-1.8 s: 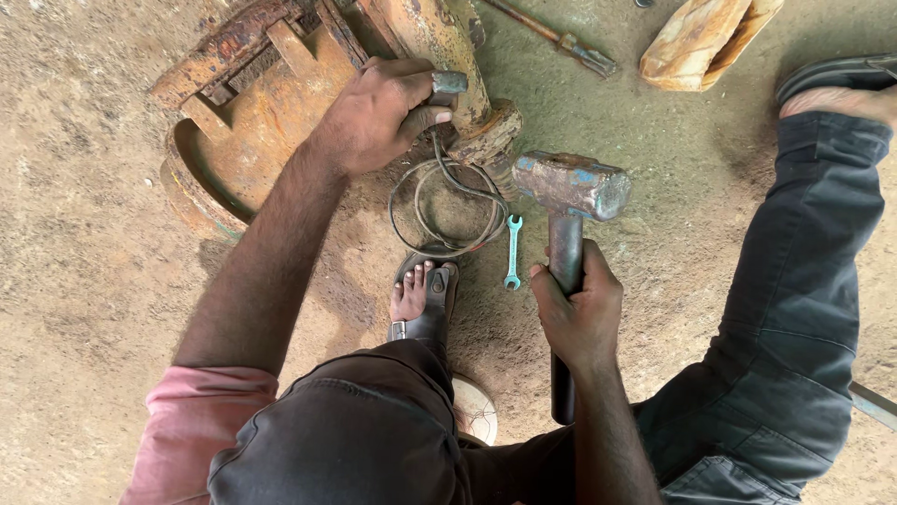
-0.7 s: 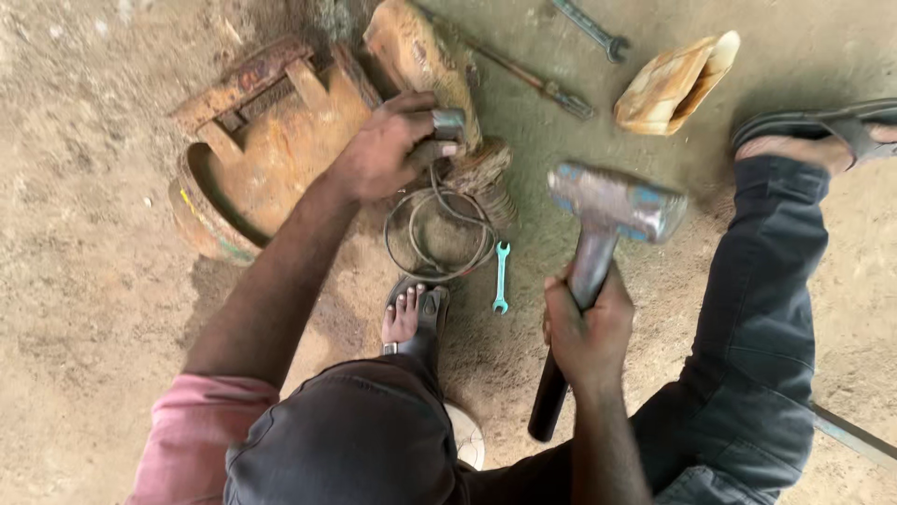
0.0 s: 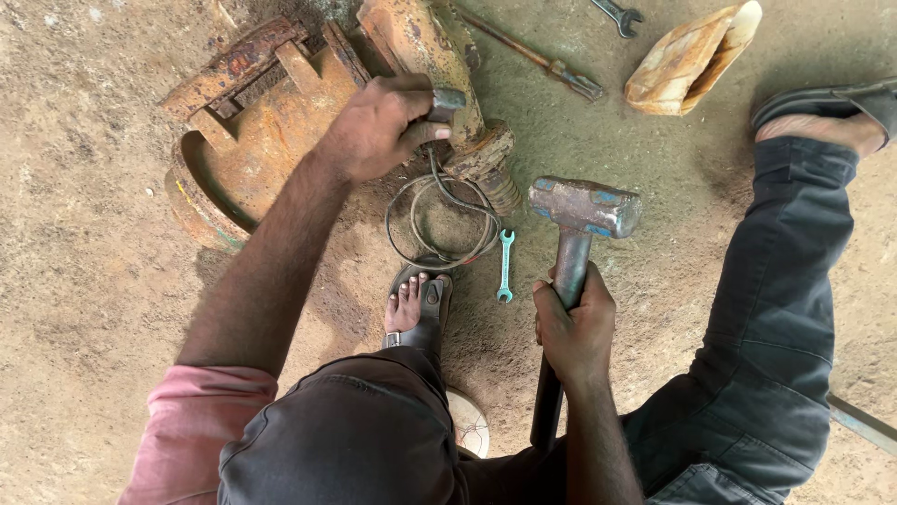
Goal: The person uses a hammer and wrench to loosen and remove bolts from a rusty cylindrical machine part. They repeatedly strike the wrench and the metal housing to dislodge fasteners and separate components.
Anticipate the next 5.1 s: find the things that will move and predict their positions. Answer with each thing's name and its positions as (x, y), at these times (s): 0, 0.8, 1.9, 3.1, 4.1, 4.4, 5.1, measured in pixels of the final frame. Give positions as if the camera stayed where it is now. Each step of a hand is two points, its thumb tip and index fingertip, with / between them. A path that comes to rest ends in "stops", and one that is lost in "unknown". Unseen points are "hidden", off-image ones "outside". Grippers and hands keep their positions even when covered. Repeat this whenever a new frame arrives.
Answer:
sledge hammer with blue-marked head: (575, 255) (883, 290) (584, 253) (840, 232) (588, 258) (589, 258) (857, 219)
flat steel chisel: (443, 105) (464, 128) (448, 101) (468, 130) (459, 102) (460, 99) (466, 117)
left hand: (448, 134)/(436, 119) (458, 153)/(456, 134) (447, 129)/(438, 116) (454, 156)/(457, 134) (457, 135)/(448, 106) (459, 134)/(449, 104) (459, 144)/(453, 126)
right hand: (539, 286)/(549, 280) (797, 258)/(827, 245) (542, 284)/(554, 283) (774, 255)/(778, 239) (548, 285)/(563, 289) (548, 286)/(561, 285) (852, 235)/(831, 232)

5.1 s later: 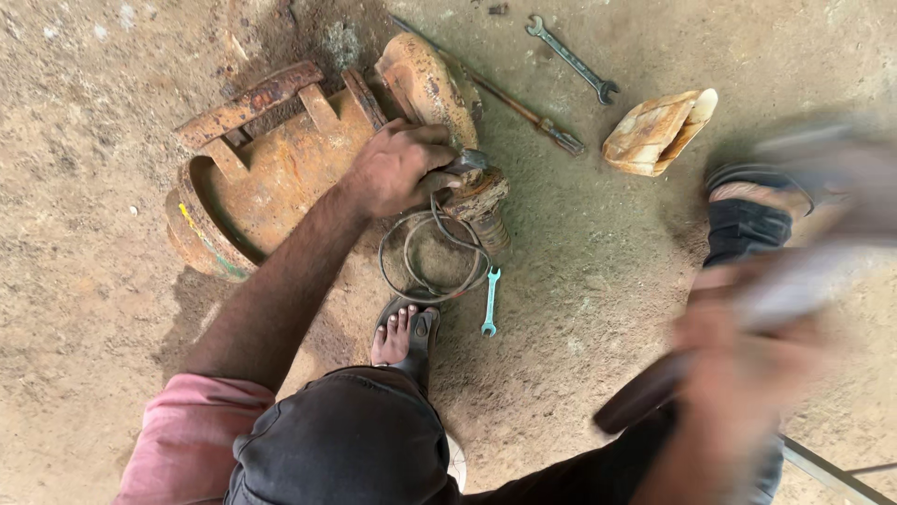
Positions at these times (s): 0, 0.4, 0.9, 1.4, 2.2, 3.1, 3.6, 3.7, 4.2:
sledge hammer with blue-marked head: (799, 278) (573, 238) (572, 299) (572, 299) (592, 244) (586, 298) (828, 281) (598, 226) (596, 293)
right hand: (796, 291)/(779, 287) (533, 256)/(548, 246) (534, 327)/(548, 331) (536, 325)/(549, 327) (553, 266)/(569, 241) (547, 323)/(560, 326) (788, 219)/(836, 198) (609, 247)/(626, 214) (553, 313)/(568, 319)

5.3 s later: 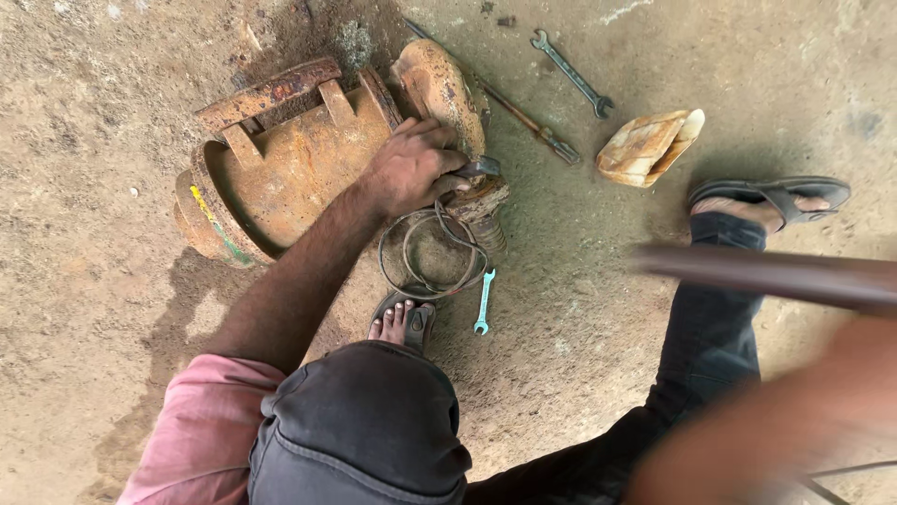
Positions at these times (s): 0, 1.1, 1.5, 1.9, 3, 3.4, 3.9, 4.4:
sledge hammer with blue-marked head: hidden (614, 291) (833, 289) (635, 267) (850, 335) (611, 281) (587, 297) (585, 295)
flat steel chisel: (475, 168) (471, 166) (474, 169) (468, 146) (479, 182) (474, 165) stops
left hand: (463, 192)/(464, 166) (460, 190)/(459, 167) (463, 190)/(467, 167) (460, 173)/(467, 144) (456, 199)/(462, 179) (445, 187)/(463, 159) (462, 192)/(460, 172) (462, 192)/(456, 174)

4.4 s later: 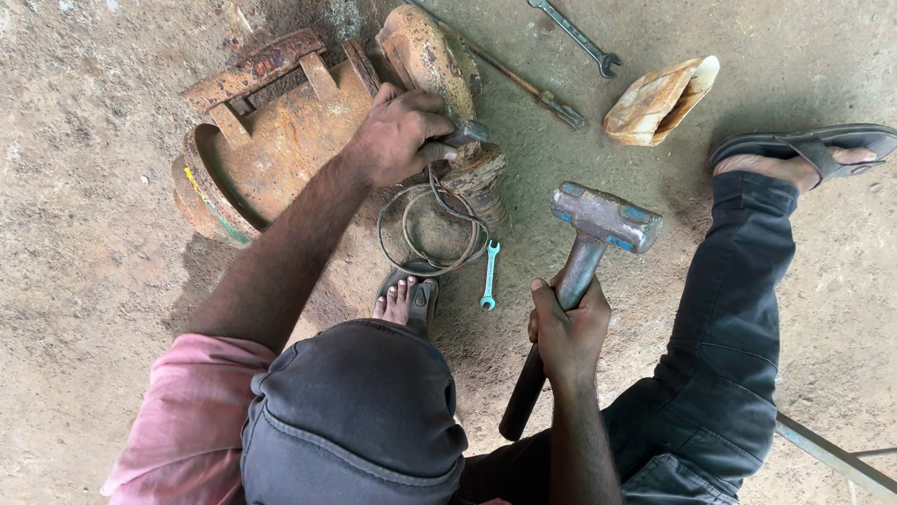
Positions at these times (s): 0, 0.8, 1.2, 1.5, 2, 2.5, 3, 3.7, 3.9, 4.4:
sledge hammer with blue-marked head: (583, 262) (584, 263) (694, 276) (700, 300) (614, 267) (604, 266) (607, 267) (564, 256) (587, 266) (577, 268)
flat steel chisel: (464, 135) (469, 149) (472, 162) (475, 163) (454, 118) (455, 130) (469, 154) (465, 112) (464, 95) (456, 124)
left hand: (452, 162)/(447, 144) (459, 172)/(459, 153) (453, 173)/(457, 154) (457, 176)/(459, 157) (456, 140)/(447, 129) (450, 159)/(446, 139) (450, 173)/(451, 155) (431, 172)/(465, 144) (448, 137)/(447, 116) (446, 153)/(440, 131)
right hand: (539, 283)/(553, 286) (541, 285)/(556, 288) (649, 306)/(664, 315) (609, 253)/(608, 254) (560, 279)/(578, 284) (554, 284)/(570, 287) (562, 290)/(577, 295) (522, 275)/(535, 287) (543, 285)/(560, 290) (535, 284)/(550, 290)

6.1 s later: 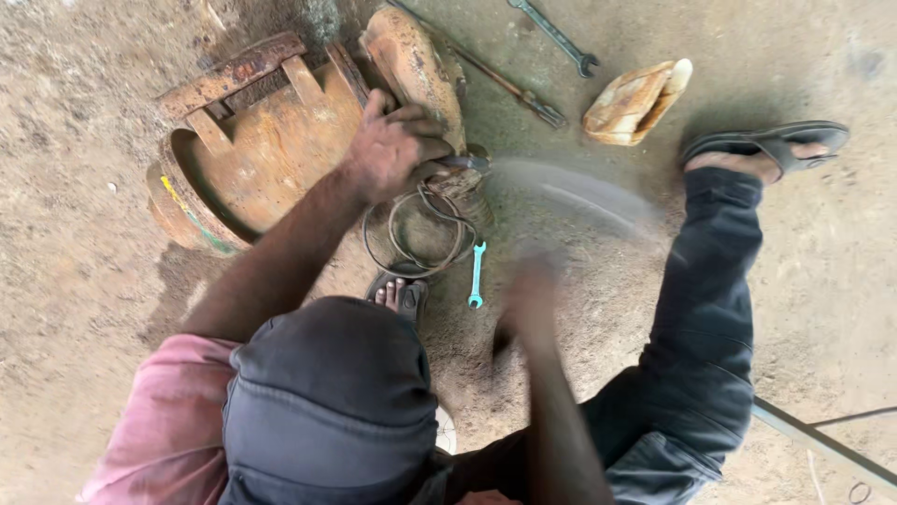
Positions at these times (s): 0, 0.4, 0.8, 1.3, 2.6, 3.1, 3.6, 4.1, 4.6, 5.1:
sledge hammer with blue-marked head: (540, 252) (579, 257) (568, 243) (554, 242) stops
flat steel chisel: (461, 163) (452, 118) (344, 270) (320, 310) stops
small shiny open-ended wrench: (476, 274) (476, 274) (476, 274) (480, 273) (424, 136) (428, 176) (413, 171) (433, 255) (423, 167) (418, 171)
left hand: (440, 169)/(448, 148) (435, 149)/(433, 133) (350, 281)/(341, 275) (333, 308)/(328, 305) (320, 114)/(301, 90) (316, 104)/(297, 80) (327, 110)/(306, 93) (312, 125)/(294, 96) (326, 118)/(309, 103) (329, 120)/(310, 107)
right hand: (543, 258)/(551, 262) (539, 271)/(552, 276) (535, 269)/(556, 248) (460, 298)/(486, 284) (406, 132)/(417, 151) (420, 172)/(416, 162) (437, 193)/(442, 189) (431, 275)/(447, 247) (439, 186)/(439, 176) (443, 198)/(439, 181)

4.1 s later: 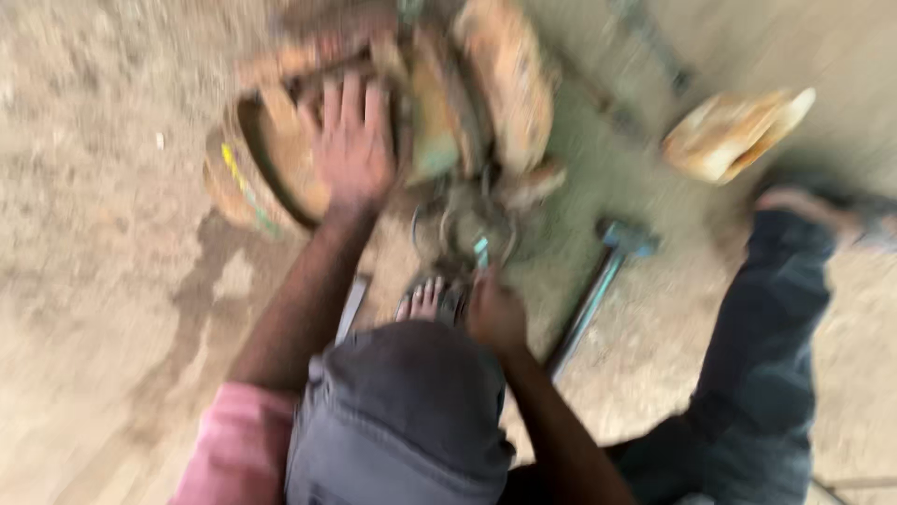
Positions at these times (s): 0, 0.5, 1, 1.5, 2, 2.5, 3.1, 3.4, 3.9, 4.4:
small shiny open-ended wrench: (482, 261) (497, 172) (487, 174) (491, 180) (534, 222) (536, 215) (513, 190) (513, 195) (497, 183) (490, 177)
left hand: (385, 107)/(371, 73) (401, 102)/(386, 83) (403, 105)/(385, 87) (402, 106)/(378, 94) (401, 109)/(378, 86) (398, 106)/(384, 91) (399, 107)/(386, 94) (395, 108)/(383, 95) (396, 102)/(386, 87) (452, 169)/(463, 149)
right hand: (472, 277)/(493, 250) (505, 191)/(506, 179) (504, 202)/(502, 184) (487, 199)/(497, 174) (524, 221)/(522, 224) (536, 212)/(530, 205) (508, 188)/(503, 174) (506, 206)/(507, 185) (499, 206)/(497, 192) (484, 197)/(498, 197)

